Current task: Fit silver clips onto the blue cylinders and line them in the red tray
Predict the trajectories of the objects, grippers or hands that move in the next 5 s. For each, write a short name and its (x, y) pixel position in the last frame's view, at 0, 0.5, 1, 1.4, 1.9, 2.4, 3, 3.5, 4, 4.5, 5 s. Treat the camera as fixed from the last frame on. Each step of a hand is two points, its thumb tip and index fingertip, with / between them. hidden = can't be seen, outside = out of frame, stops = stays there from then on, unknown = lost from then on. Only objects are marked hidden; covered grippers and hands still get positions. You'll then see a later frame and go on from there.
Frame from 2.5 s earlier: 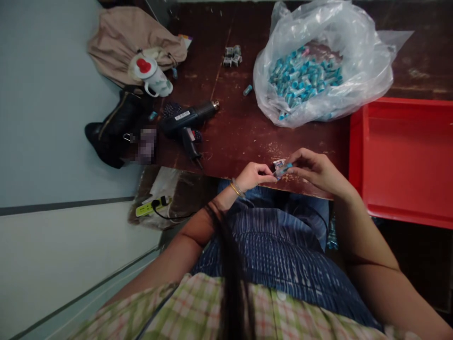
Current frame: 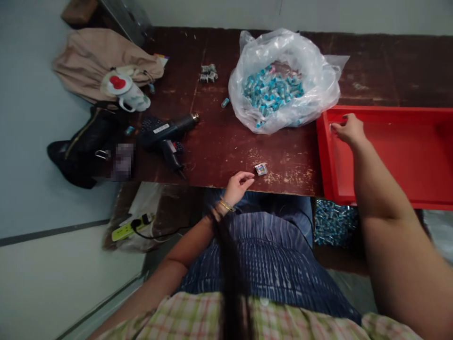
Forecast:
blue cylinder: hidden hidden hidden hidden (253, 148) (263, 149) (255, 173) (257, 183) (261, 176) (266, 173) (300, 146)
silver clip: hidden hidden (259, 159) (247, 157) (246, 165) (252, 167) (256, 176) (258, 185) (260, 179) (265, 177) hidden
left hand: (254, 180)/(254, 178) (251, 175)/(254, 173) (257, 160)/(257, 163) (248, 160)/(245, 164) (247, 168)/(243, 169) (254, 171)/(248, 172) (259, 177)/(259, 177) (262, 182)/(262, 182) (264, 175)/(264, 175) (264, 171)/(262, 174) (246, 167)/(246, 168)
right hand: (330, 118)/(338, 120) (262, 166)/(264, 168) (262, 156)/(263, 161) (269, 110)/(266, 114) (259, 146)/(262, 146) (264, 153)/(265, 146) (255, 176)/(258, 173) (256, 185)/(258, 184) (254, 189)/(259, 170) (266, 177)/(265, 169) unknown

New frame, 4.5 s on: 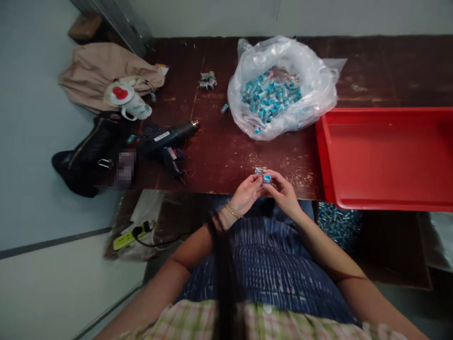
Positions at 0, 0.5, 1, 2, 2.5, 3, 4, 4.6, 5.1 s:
blue cylinder: (267, 179) (301, 151) (328, 128) stops
blue cylinder: hidden hidden hidden hidden (251, 143) (255, 165) (259, 181) (261, 185) (311, 149)
silver clip: hidden hidden hidden (239, 163) (241, 169) (247, 172) (257, 186) (260, 187) (307, 151)
left hand: (265, 177)/(263, 179) (247, 172)/(247, 173) (255, 172)/(255, 176) (237, 165)/(237, 170) (239, 171)/(237, 174) (247, 175)/(243, 177) (259, 182)/(259, 183) (262, 186)/(261, 186) (257, 181)/(258, 180)

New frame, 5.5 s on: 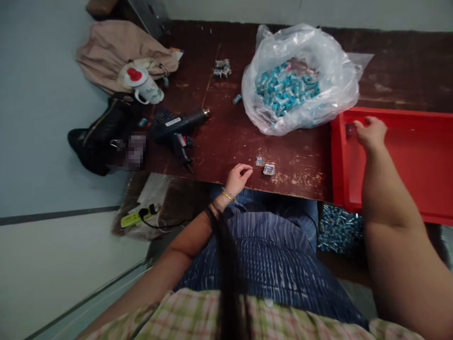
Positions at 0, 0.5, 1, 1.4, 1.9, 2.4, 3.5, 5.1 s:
blue cylinder: hidden hidden hidden hidden (291, 119) (275, 165) (267, 172) hidden
silver clip: hidden hidden (250, 155) (249, 160) (246, 163) (263, 170) (264, 179) hidden
left hand: (251, 171)/(252, 171) (252, 159)/(252, 161) (251, 154)/(250, 158) (250, 160)/(248, 164) (248, 165)/(246, 167) (263, 171)/(261, 173) (266, 183)/(262, 184) (262, 179)/(261, 179)
right hand: (336, 117)/(336, 122) (270, 153)/(269, 150) (251, 158)/(254, 162) (280, 108)/(278, 109) (289, 117)/(288, 114) (269, 165)/(269, 164) (264, 172)/(271, 172) unknown

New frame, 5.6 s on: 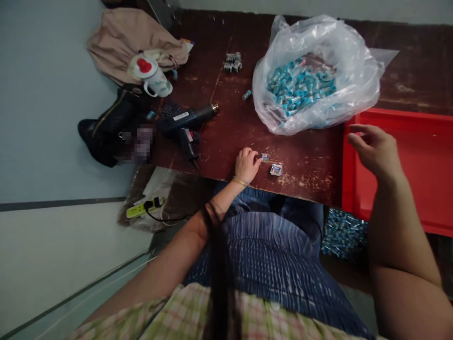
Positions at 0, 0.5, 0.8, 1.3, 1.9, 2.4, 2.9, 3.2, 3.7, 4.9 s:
blue cylinder: hidden hidden hidden hidden hidden hidden (276, 133) (260, 153) (260, 167) (266, 185)
silver clip: hidden hidden (258, 154) (258, 156) (254, 162) (251, 165) (250, 166) (252, 168) (258, 172) (266, 186)
left hand: (260, 160)/(260, 158) (255, 161)/(257, 160) (257, 156)/(258, 157) (258, 159)/(258, 165) (256, 166)/(253, 169) (253, 168)/(249, 171) (251, 170)/(248, 172) (253, 171)/(250, 173) (258, 177)/(253, 178) (268, 186)/(266, 186)
right hand: (348, 136)/(348, 128) (263, 154)/(264, 153) (258, 156)/(256, 154) (257, 153)/(260, 151) (287, 113)/(280, 114) (285, 122)/(276, 124) (277, 136)/(272, 131) (266, 145)/(262, 148) (262, 166)/(268, 160) (263, 189)/(265, 186)

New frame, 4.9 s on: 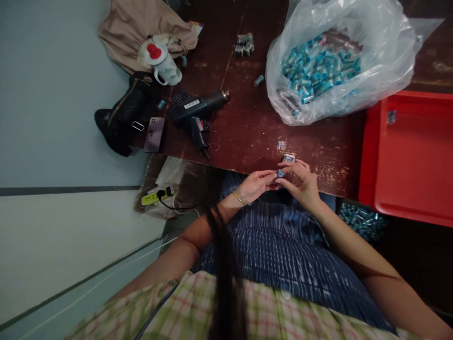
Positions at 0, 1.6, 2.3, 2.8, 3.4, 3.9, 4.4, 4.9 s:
blue cylinder: (280, 174) (403, 118) stops
blue cylinder: hidden hidden hidden hidden (284, 132) (296, 158) (296, 168) (298, 170)
silver clip: (282, 145) (282, 145) (278, 139) (266, 145) (267, 152) (287, 170) (290, 175) (291, 175)
left hand: (281, 175)/(279, 176) (277, 166)/(277, 165) (268, 152)/(269, 148) (271, 145)/(266, 152) (271, 157)/(264, 159) (290, 175)/(279, 174) (293, 181)/(283, 179) (291, 182)/(282, 180)
right hand: (275, 179)/(278, 175) (399, 114)/(412, 107) (281, 138)/(281, 140) (284, 120)/(282, 122) (286, 128)/(287, 125) (297, 158)/(296, 158) (298, 169)/(299, 169) (302, 168)/(302, 169)

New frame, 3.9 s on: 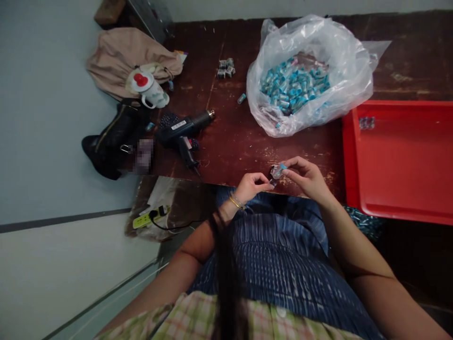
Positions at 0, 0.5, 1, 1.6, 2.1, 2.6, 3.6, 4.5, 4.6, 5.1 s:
blue cylinder: (279, 171) (281, 180) (283, 182) (280, 187) (278, 192) (283, 185) hidden (378, 124) stops
silver clip: (273, 182) (278, 187) (278, 187) (280, 192) (281, 195) hidden hidden hidden hidden hidden
left hand: (277, 187)/(268, 186) (281, 192)/(272, 191) (279, 193)/(271, 192) (281, 192)/(280, 191) (283, 191)/(281, 192) (287, 188)/(278, 180) (272, 187)/(268, 186) (270, 169)/(268, 164) (272, 169)/(271, 165) (268, 168)/(273, 162)
right hand: (280, 172)/(281, 170) (283, 181)/(285, 180) (286, 181)/(287, 180) (279, 189)/(281, 189) (275, 195)/(275, 193) (276, 194)/(280, 175) unknown

